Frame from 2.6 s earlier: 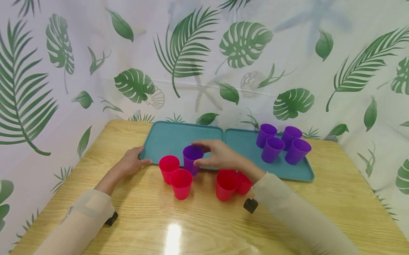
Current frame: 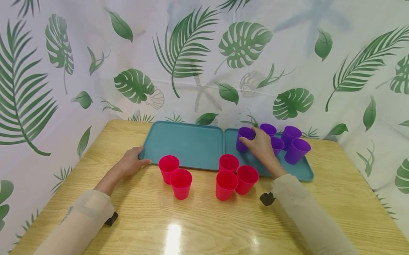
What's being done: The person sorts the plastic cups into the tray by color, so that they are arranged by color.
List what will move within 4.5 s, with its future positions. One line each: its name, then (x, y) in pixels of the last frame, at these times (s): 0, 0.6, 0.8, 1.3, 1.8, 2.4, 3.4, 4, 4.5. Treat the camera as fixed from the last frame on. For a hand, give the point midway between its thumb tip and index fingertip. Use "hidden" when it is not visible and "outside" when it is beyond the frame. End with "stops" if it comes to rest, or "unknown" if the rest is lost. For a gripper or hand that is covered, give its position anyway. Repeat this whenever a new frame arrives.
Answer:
right hand: (249, 132) (251, 129) (254, 127) (272, 126) (306, 132) (314, 152) (304, 166) stops

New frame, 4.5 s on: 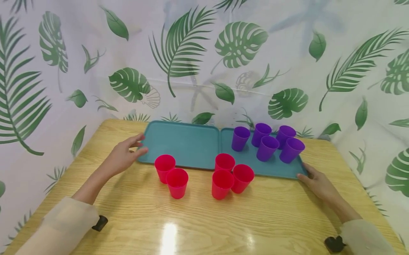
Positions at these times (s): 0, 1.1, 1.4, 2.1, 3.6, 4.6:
red plastic cup: (165, 168) (165, 168) (165, 167) (162, 144) (194, 139) (194, 139)
left hand: (158, 141) (173, 159) (175, 160) (174, 139) (201, 131) (179, 137)

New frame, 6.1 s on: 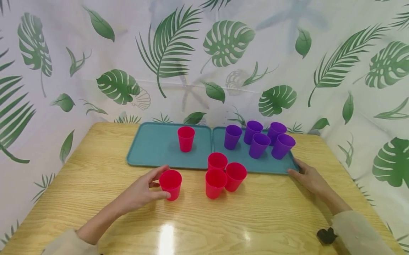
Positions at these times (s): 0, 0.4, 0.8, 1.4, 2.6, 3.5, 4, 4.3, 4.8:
red plastic cup: (171, 185) (171, 185) (172, 185) (172, 185) (159, 140) (154, 126) (157, 126) (156, 130) (154, 130)
left hand: (179, 174) (181, 176) (182, 177) (183, 174) (169, 132) (164, 119) (167, 121) (166, 124) (158, 119)

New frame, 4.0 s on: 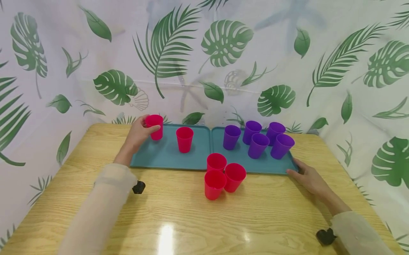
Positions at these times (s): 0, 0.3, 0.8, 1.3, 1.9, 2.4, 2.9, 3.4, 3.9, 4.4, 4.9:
left hand: (166, 121) (164, 124) (156, 119) (152, 118) (187, 143) (205, 163) (211, 172) (216, 174) (219, 174) stops

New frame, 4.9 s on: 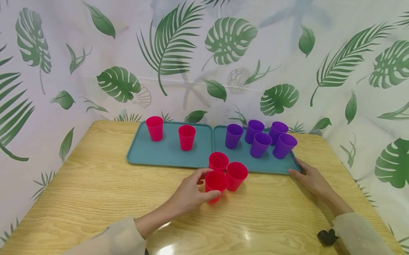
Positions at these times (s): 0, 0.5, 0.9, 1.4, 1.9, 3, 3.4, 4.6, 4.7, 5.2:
red plastic cup: (215, 186) (195, 173) (182, 160) (161, 148) (146, 139) stops
left hand: (222, 176) (204, 163) (191, 152) (172, 139) (157, 130) (153, 132) (153, 132) (169, 126) (174, 128) (199, 139)

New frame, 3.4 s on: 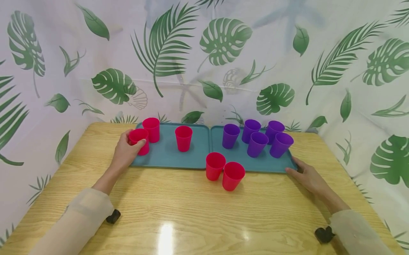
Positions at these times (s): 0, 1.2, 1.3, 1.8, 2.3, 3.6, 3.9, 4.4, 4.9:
red plastic cup: (215, 166) (215, 166) (215, 166) (215, 166) (215, 166) (215, 166) (215, 166) (209, 167) (200, 169)
left hand: (149, 134) (166, 127) (170, 129) (196, 140) (209, 148) (221, 156) (222, 157) (217, 157) (208, 159)

